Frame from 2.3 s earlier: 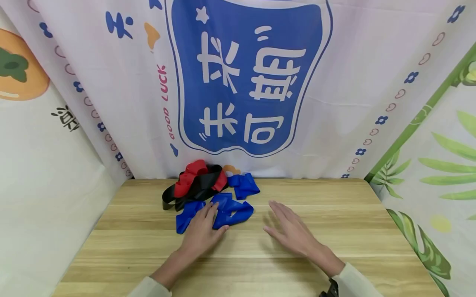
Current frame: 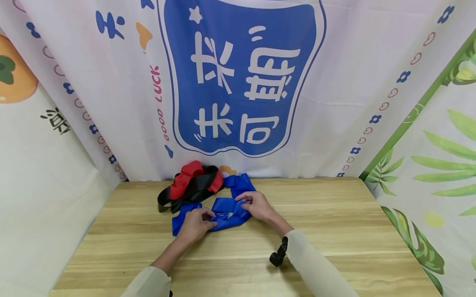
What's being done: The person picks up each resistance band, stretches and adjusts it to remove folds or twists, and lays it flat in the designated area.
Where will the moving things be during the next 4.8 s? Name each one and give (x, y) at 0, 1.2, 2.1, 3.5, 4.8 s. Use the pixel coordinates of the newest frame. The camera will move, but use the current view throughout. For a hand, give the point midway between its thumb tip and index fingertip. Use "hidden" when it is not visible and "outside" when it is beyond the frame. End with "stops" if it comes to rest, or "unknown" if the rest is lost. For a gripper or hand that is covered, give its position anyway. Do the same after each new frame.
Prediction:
blue resistance band: (231, 212) (236, 212) (240, 205) (243, 205) (242, 209)
left hand: (210, 221) (212, 217) (204, 199) (201, 190) (197, 188)
right hand: (232, 203) (251, 201) (259, 205) (271, 209) (276, 201)

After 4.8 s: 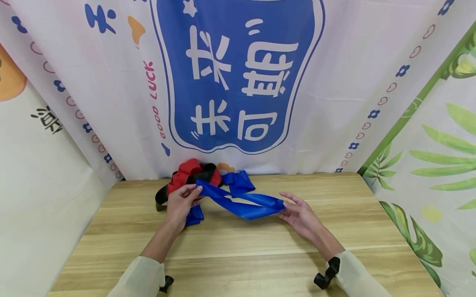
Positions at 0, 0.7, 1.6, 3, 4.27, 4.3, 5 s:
right hand: (275, 198) (278, 196) (276, 201) (279, 205) (275, 209) stops

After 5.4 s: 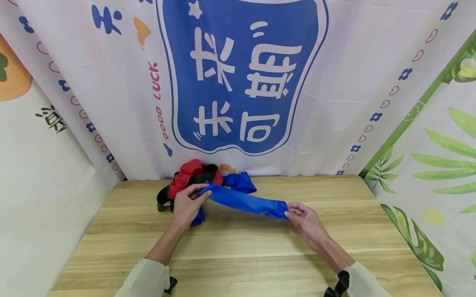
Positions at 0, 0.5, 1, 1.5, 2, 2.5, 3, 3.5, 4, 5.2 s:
blue resistance band: (245, 202) (246, 202) (247, 204) (248, 205) (250, 211) (252, 215) (255, 217) (263, 218) (273, 222) (297, 232)
left hand: (204, 189) (205, 187) (203, 182) (206, 179) (208, 176) (213, 176) (220, 178) (226, 178) (236, 180) (267, 187)
right hand: (279, 209) (280, 206) (277, 219) (279, 227) (282, 230) (279, 230) (282, 236) (289, 240) (297, 247) (318, 268)

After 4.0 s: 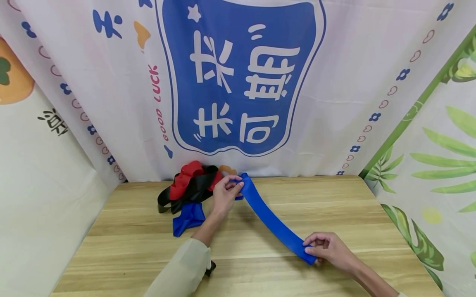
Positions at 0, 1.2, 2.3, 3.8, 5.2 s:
blue resistance band: (273, 223) (297, 233) (320, 239) stops
left hand: (236, 181) (267, 188) (296, 195) (300, 203) (276, 193)
right hand: (297, 248) (318, 268) (340, 282) (336, 288) (305, 240)

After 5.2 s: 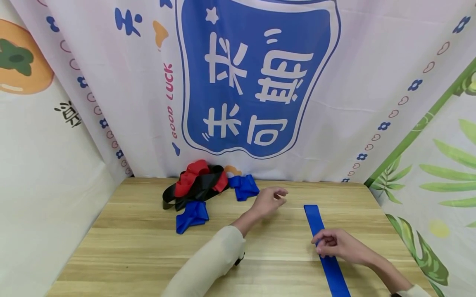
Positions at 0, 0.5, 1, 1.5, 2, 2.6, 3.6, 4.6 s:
left hand: (280, 196) (257, 188) (236, 179) (232, 177) (233, 178) (233, 178) (232, 178) (230, 173)
right hand: (307, 245) (290, 227) (276, 213) (263, 201) (254, 194) (252, 191) (256, 189) (265, 186)

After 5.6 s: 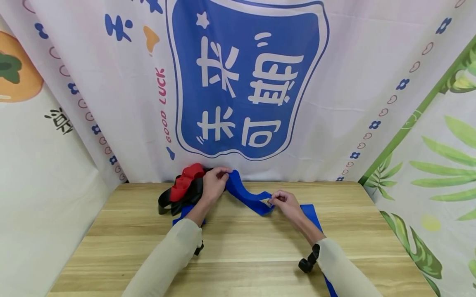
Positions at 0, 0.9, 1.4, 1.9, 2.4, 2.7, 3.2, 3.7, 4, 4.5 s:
blue resistance band: (248, 196) (251, 196) (253, 193) (252, 193) (256, 193) (256, 193) (259, 195) (265, 205) (267, 209) (274, 219)
left hand: (223, 173) (224, 163) (226, 158) (226, 155) (227, 155) (230, 154) (232, 156) (238, 162) (240, 166) (246, 174)
right hand: (263, 200) (263, 214) (266, 217) (267, 226) (272, 225) (272, 225) (275, 229) (278, 233) (281, 234) (287, 248)

